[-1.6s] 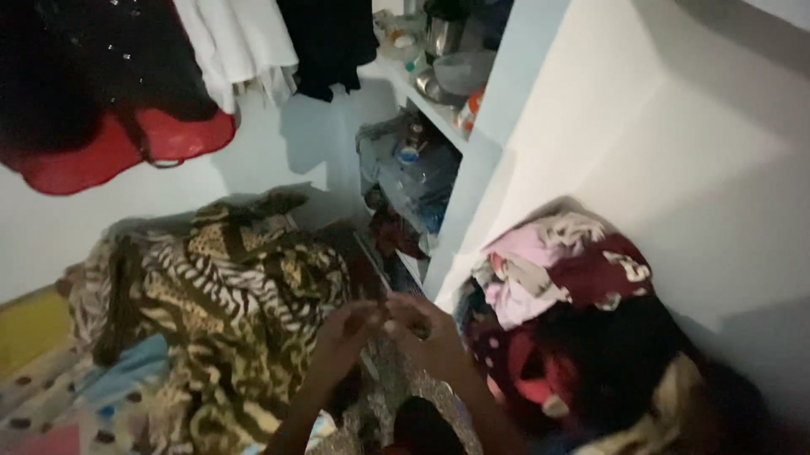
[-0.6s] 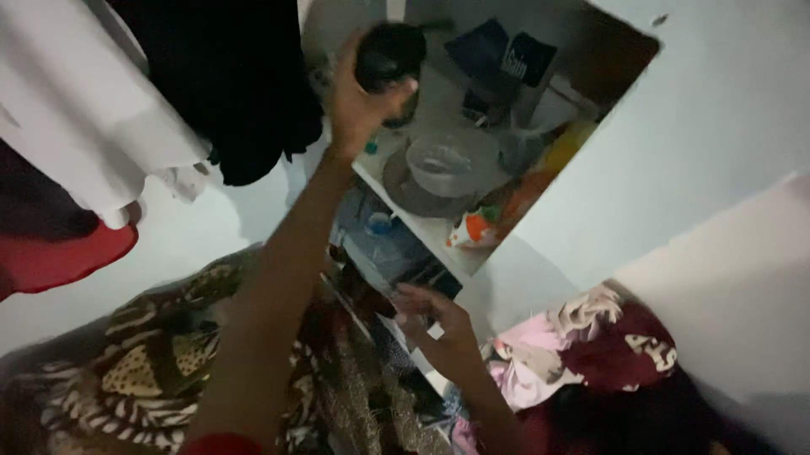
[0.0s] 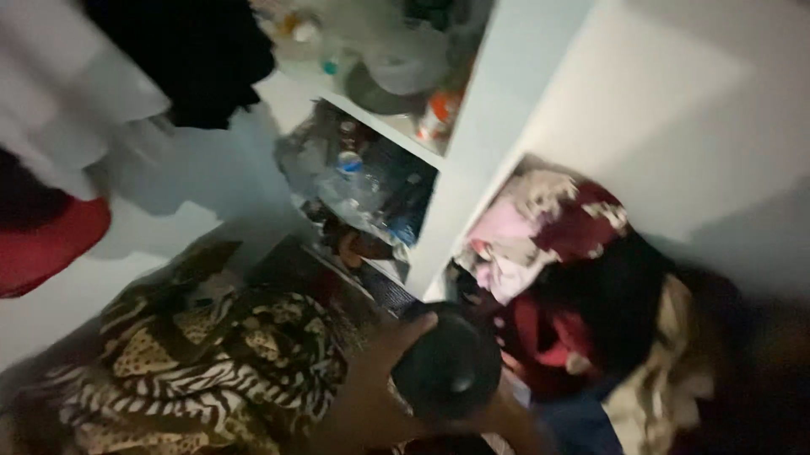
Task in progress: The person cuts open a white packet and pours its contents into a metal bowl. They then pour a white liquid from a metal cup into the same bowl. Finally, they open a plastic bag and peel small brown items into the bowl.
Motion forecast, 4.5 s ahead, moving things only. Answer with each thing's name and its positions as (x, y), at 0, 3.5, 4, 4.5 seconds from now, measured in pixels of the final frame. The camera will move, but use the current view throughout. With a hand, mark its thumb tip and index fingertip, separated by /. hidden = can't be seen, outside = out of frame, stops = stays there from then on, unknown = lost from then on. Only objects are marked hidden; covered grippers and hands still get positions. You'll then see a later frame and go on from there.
small steel grinder jar: (443, 385) outside hidden hidden
black domed lid: (447, 360) outside hidden hidden
left hand: (453, 422)/(433, 320) outside outside unknown
right hand: (439, 412)/(442, 357) outside unknown

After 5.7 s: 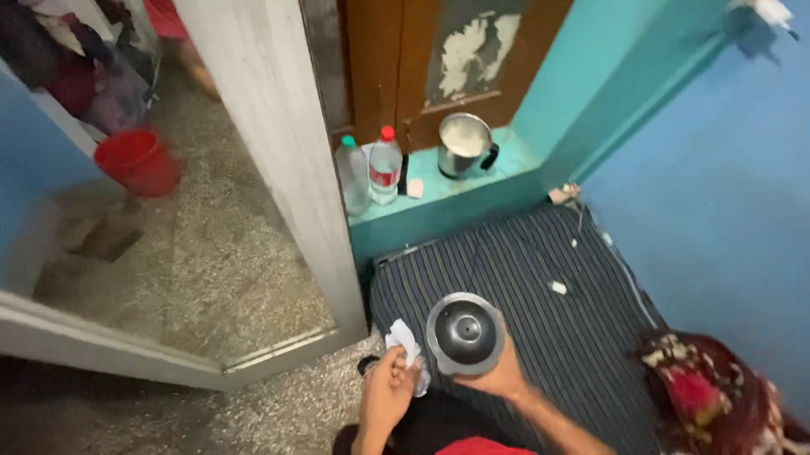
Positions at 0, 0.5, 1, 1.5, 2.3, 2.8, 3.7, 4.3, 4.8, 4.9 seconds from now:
small steel grinder jar: (464, 351) (465, 261) (482, 268) (496, 279) (534, 185) (504, 110) (499, 111) (496, 116) (496, 122) (501, 127)
black domed lid: (466, 332) (467, 248) (483, 254) (502, 259) (478, 270) (475, 275) (467, 300) (484, 232) stops
large steel mixer jar with black handle: (463, 144) (463, 144) (463, 144) (463, 144) (463, 144) (463, 144) (463, 144) (463, 144) (469, 148) (476, 157)
small white plastic bag: (408, 354) (433, 269) (434, 289) stops
left hand: (417, 361)/(408, 344) (442, 275)/(437, 268) (492, 276)/(480, 243) (517, 275)/(518, 243) (461, 259)/(466, 273) (457, 265)/(466, 284) (458, 305)/(451, 289) (480, 206)/(464, 186) (487, 169)/(456, 137) (489, 177)/(459, 143)
right hand: (453, 370)/(475, 306) (458, 278)/(468, 246) (491, 290)/(479, 254) (499, 295)/(484, 255) (529, 216)/(539, 165) (512, 137)/(500, 83) (513, 131)/(489, 87) (511, 132)/(485, 92) (512, 136)/(484, 98) (517, 141)/(488, 102)

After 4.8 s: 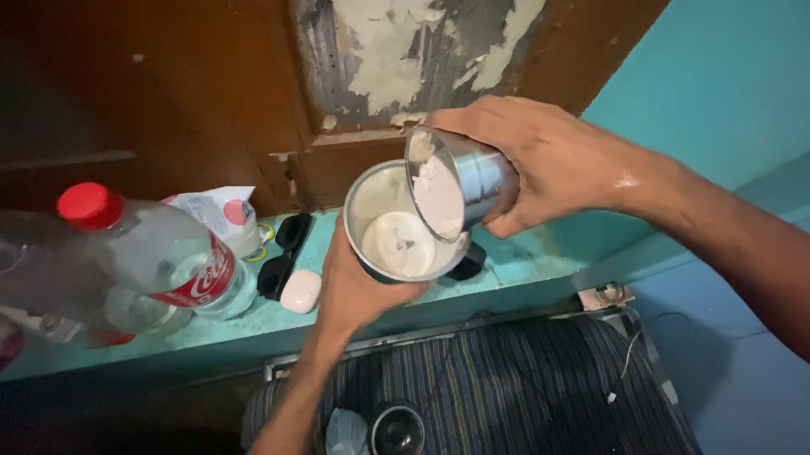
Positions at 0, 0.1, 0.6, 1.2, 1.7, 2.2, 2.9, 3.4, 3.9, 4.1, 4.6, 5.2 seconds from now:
small steel grinder jar: (459, 181) (468, 202) outside outside outside outside outside outside outside outside (526, 454) (618, 334)
large steel mixer jar with black handle: (404, 224) (413, 249) (381, 430) outside outside outside outside outside outside outside (377, 418) (405, 245)
left hand: (431, 282)/(376, 196) (432, 304)/(374, 213) outside/(329, 395) outside/(311, 441) outside/(319, 444) outside/(318, 437) outside/(320, 433) outside/(317, 434) outside/(316, 439) outside/(316, 432) outside/(327, 363) (446, 286)/(348, 219)
right hand: (498, 221)/(435, 117) (506, 237)/(438, 130) (512, 416)/(378, 357) (474, 447)/(351, 434) (480, 450)/(362, 431) (486, 444)/(370, 418) (482, 445)/(365, 423) outside/(359, 432) (487, 448)/(365, 416) (484, 449)/(385, 374) (510, 387)/(510, 289) (559, 339)/(571, 308)

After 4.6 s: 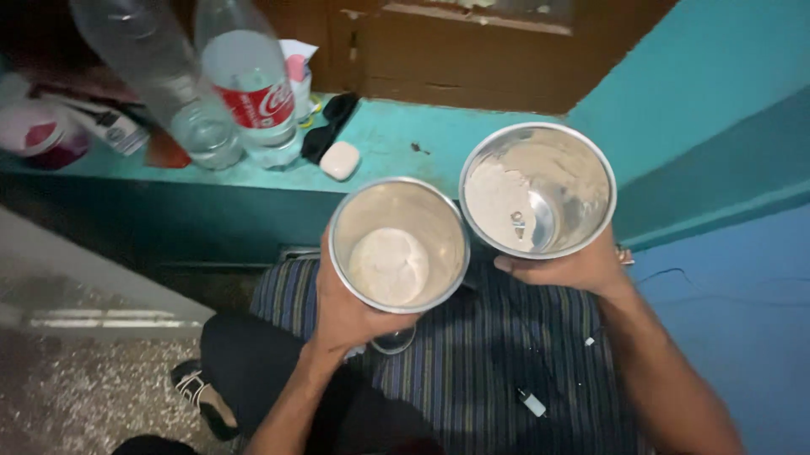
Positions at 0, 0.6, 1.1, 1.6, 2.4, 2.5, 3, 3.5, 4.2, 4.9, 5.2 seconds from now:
small steel grinder jar: (538, 196) (601, 216) (593, 193) (576, 143) (554, 138) stops
black domed lid: (392, 341) (392, 341) (392, 341) (392, 341) (470, 293) (504, 284) (586, 105) (564, 115) (580, 109) stops
large steel mixer jar with black handle: (397, 246) (440, 118) (468, 106) (460, 100) stops
small white plastic bag: hidden (374, 330) (374, 330) (374, 330) (374, 330) (374, 330) (374, 330) (374, 330) (374, 330) (316, 317) (224, 272)
left hand: (424, 307)/(357, 210) (470, 175)/(397, 94) (487, 166)/(407, 72) (374, 293)/(359, 271) (472, 332)/(447, 260) (495, 310)/(477, 237) (513, 216)/(519, 205) (503, 262)/(499, 234) (328, 333)/(317, 305) (319, 325)/(317, 310) (251, 301)/(253, 287)
right hand: (508, 266)/(528, 180) (555, 260)/(572, 238) (545, 216)/(579, 192) (535, 159)/(617, 153) (465, 353)/(498, 278) (476, 340)/(520, 256) (559, 146)/(592, 55) (536, 158)/(559, 84) (377, 324)/(376, 307) (357, 326)/(358, 311) (279, 338)/(291, 316)

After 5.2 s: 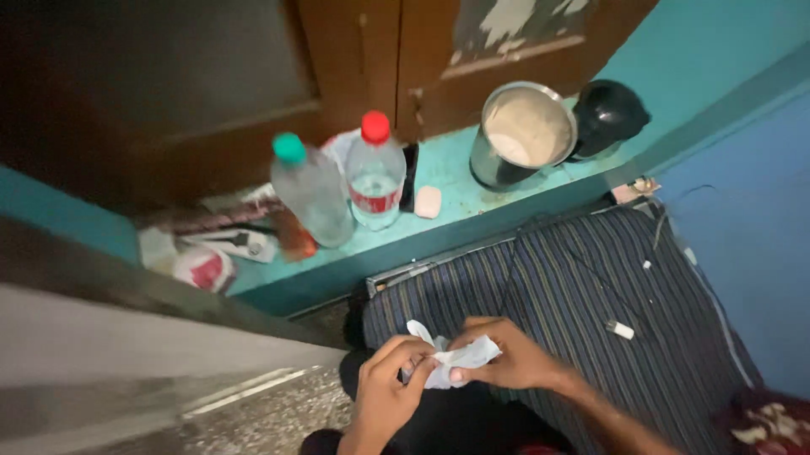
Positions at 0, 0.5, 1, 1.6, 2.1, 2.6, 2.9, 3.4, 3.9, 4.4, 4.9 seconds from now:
small white plastic bag: (449, 359) (472, 374) outside outside (657, 345) (531, 323) (511, 311) (479, 272) (478, 273) (501, 335) (479, 349)
left hand: (432, 362)/(428, 351) (369, 374)/(375, 357) (411, 383)/(408, 369) (482, 413)/(489, 398) (562, 365)/(550, 353) (476, 314)/(469, 301) (475, 301)/(467, 294) (458, 298)/(454, 288) (461, 291)/(448, 277) (469, 322)/(457, 310) (471, 349)/(460, 334)
right hand: (456, 379)/(452, 359) (477, 357)/(467, 343) (480, 404)/(462, 392) (557, 428)/(543, 428) (617, 347)/(598, 334) (550, 321)/(537, 317) (538, 293)/(523, 285) (507, 283)/(498, 276) (494, 282)/(495, 270) (507, 313)/(508, 303) (477, 336)/(474, 331)

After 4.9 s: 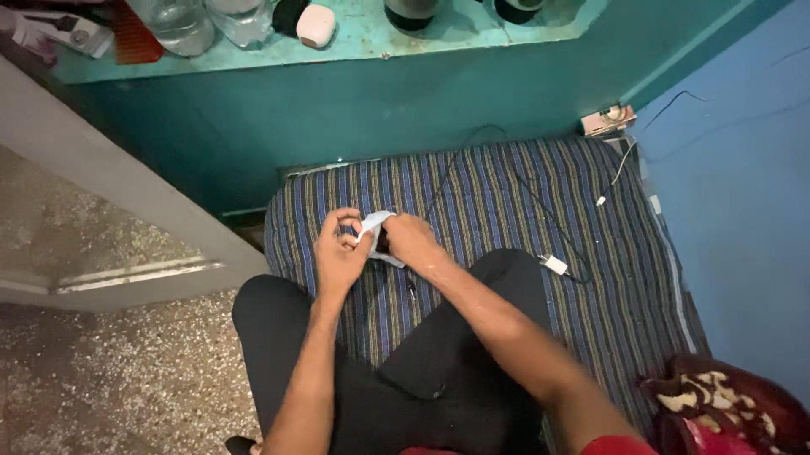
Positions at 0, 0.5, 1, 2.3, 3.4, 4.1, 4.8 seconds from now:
large steel mixer jar with black handle: (411, 13) (411, 13) (411, 13) (257, 172) (359, 314) (341, 304) (341, 304)
small brown date: hidden hidden hidden (419, 234) (370, 287) (360, 307) (361, 306)
left hand: (366, 231)/(355, 210) (366, 219)/(352, 199) (367, 225)/(351, 202) (338, 236)/(264, 178) (380, 349)/(295, 310) (360, 322)/(350, 292) (357, 319)/(354, 300)
right hand: (390, 236)/(389, 231) (385, 229)/(384, 218) (379, 230)/(379, 220) (421, 241)/(415, 226) (382, 293)/(377, 278) (379, 310)/(374, 294) (375, 311)/(373, 298)

